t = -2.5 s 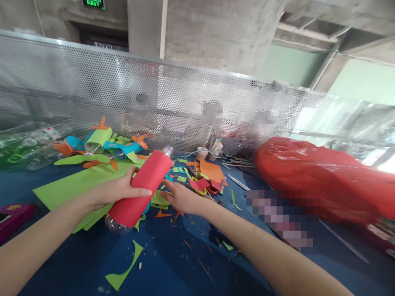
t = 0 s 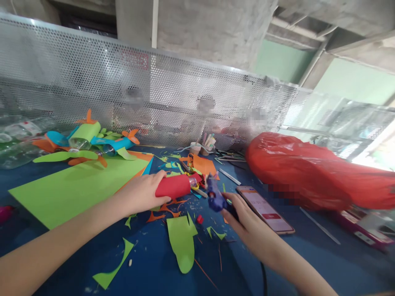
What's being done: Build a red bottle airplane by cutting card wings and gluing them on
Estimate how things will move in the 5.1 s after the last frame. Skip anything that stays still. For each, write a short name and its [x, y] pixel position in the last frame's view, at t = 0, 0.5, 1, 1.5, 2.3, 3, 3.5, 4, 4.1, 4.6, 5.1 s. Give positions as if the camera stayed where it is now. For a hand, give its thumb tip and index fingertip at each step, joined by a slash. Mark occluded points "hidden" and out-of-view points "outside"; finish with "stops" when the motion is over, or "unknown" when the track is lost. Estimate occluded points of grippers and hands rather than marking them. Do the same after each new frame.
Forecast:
plastic bottle wrapped in red card: [165, 190] [154, 175] [154, 174] [155, 175] [154, 175] [154, 176] [154, 177] [154, 177] [154, 178] [156, 180] [160, 185]
blue hot glue gun: [217, 198] [197, 175] [195, 183] [191, 190] [190, 191] [191, 188] [195, 180] [206, 183] [215, 187] [215, 198] [215, 194]
left hand: [171, 197]/[165, 179] [165, 174]/[152, 161] [165, 173]/[153, 161] [166, 173]/[153, 160] [164, 173]/[153, 162] [164, 174]/[153, 161] [164, 174]/[153, 162] [163, 175]/[153, 163] [164, 176]/[153, 164] [165, 179]/[154, 165] [167, 189]/[160, 173]
right hand: [223, 209]/[218, 198] [189, 183]/[188, 185] [187, 192]/[186, 197] [183, 199]/[185, 201] [182, 201]/[183, 203] [184, 197]/[186, 205] [190, 188]/[195, 205] [203, 195]/[203, 187] [213, 202]/[212, 189] [211, 204]/[214, 201] [185, 210]/[181, 212]

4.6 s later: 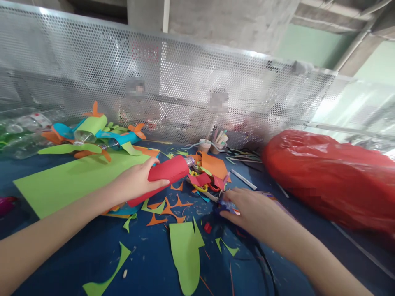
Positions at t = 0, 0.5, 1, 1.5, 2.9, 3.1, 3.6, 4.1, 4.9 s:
plastic bottle wrapped in red card: [159, 179] [164, 186] [166, 191] [165, 190] [167, 194] stops
green card wing: [185, 256] [187, 248] [189, 215] [189, 214] [189, 215] stops
left hand: [169, 180]/[158, 163] [171, 191]/[165, 172] [172, 197]/[168, 177] [173, 198]/[169, 177] [179, 208]/[171, 181] [178, 206]/[170, 182] [178, 204]/[171, 182] [178, 200]/[171, 179] [180, 209]/[172, 181]
right hand: [222, 212]/[225, 208] [191, 217]/[185, 219] [196, 198]/[190, 198] [196, 196]/[191, 198] [196, 200]/[186, 183] [196, 201]/[185, 185] [191, 203]/[185, 185] [193, 203]/[185, 185] [195, 198]/[185, 184]

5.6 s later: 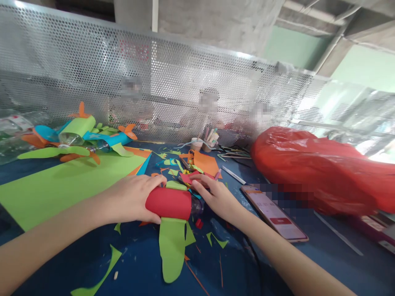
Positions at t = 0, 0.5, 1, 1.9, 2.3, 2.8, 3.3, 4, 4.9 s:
green card wing: [173, 230] [170, 233] [169, 235] [169, 234] [169, 233] [169, 233] [170, 234] [169, 238] [169, 230]
left hand: [160, 219]/[165, 185] [156, 223]/[167, 185] [166, 219]/[170, 179] [167, 224]/[171, 187] [167, 221]/[172, 182] [165, 220]/[173, 182] [164, 220]/[173, 182] [162, 216]/[173, 188] [161, 215]/[173, 188]
right hand: [193, 181]/[188, 180] [186, 195]/[183, 183] [185, 205]/[180, 185] [180, 229]/[177, 191] [180, 224]/[177, 191] [180, 222]/[177, 191] [180, 223]/[177, 190] [176, 229]/[176, 191] [178, 223]/[176, 189]

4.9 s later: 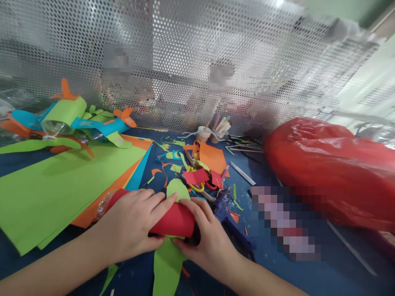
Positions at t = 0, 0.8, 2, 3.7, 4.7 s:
plastic bottle wrapped in red card: [154, 215] [156, 219] [154, 195] [167, 211] [149, 142]
green card wing: [169, 248] [168, 254] [172, 229] [120, 208] [136, 158]
left hand: [161, 228]/[175, 196] [162, 232]/[173, 198] [159, 213]/[168, 164] [146, 159]/[154, 155] [132, 128]/[130, 124]
right hand: [180, 236]/[179, 200] [180, 242]/[179, 204] [192, 219]/[208, 180] [202, 212]/[184, 194] [176, 246]/[170, 237]

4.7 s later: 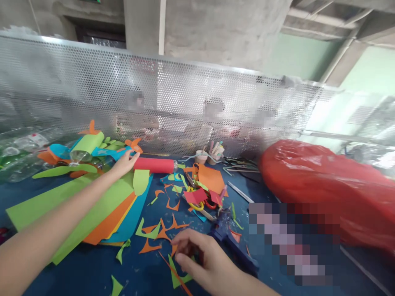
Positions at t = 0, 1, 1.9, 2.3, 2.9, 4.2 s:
blue hot glue gun: [226, 232] [230, 219] stops
orange card offcut: [210, 178] [210, 178] [205, 175] [202, 176] [206, 177] [188, 169]
left hand: [139, 154]/[138, 151] [180, 216]/[188, 208] [180, 207]/[185, 195] [172, 226]/[179, 220] [170, 238]/[180, 236] [171, 241]/[183, 240]
right hand: [176, 255]/[171, 249] [241, 236]/[241, 229] [203, 189]/[203, 184] [206, 191]/[206, 188] [205, 190]/[206, 189] [205, 189]/[204, 177]

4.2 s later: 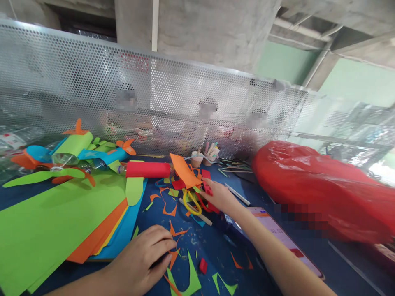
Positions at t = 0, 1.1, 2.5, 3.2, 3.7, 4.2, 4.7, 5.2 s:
red card strip: [207, 187] [152, 246] [160, 214] [165, 213] [167, 251] [171, 269] [171, 267] [171, 265]
left hand: [169, 252]/[182, 250] [156, 208]/[161, 202] [157, 207]/[166, 212] [168, 228]/[172, 216] [161, 215]/[164, 205] [163, 216]/[165, 206] [166, 221]/[169, 208] [166, 231]/[167, 207]

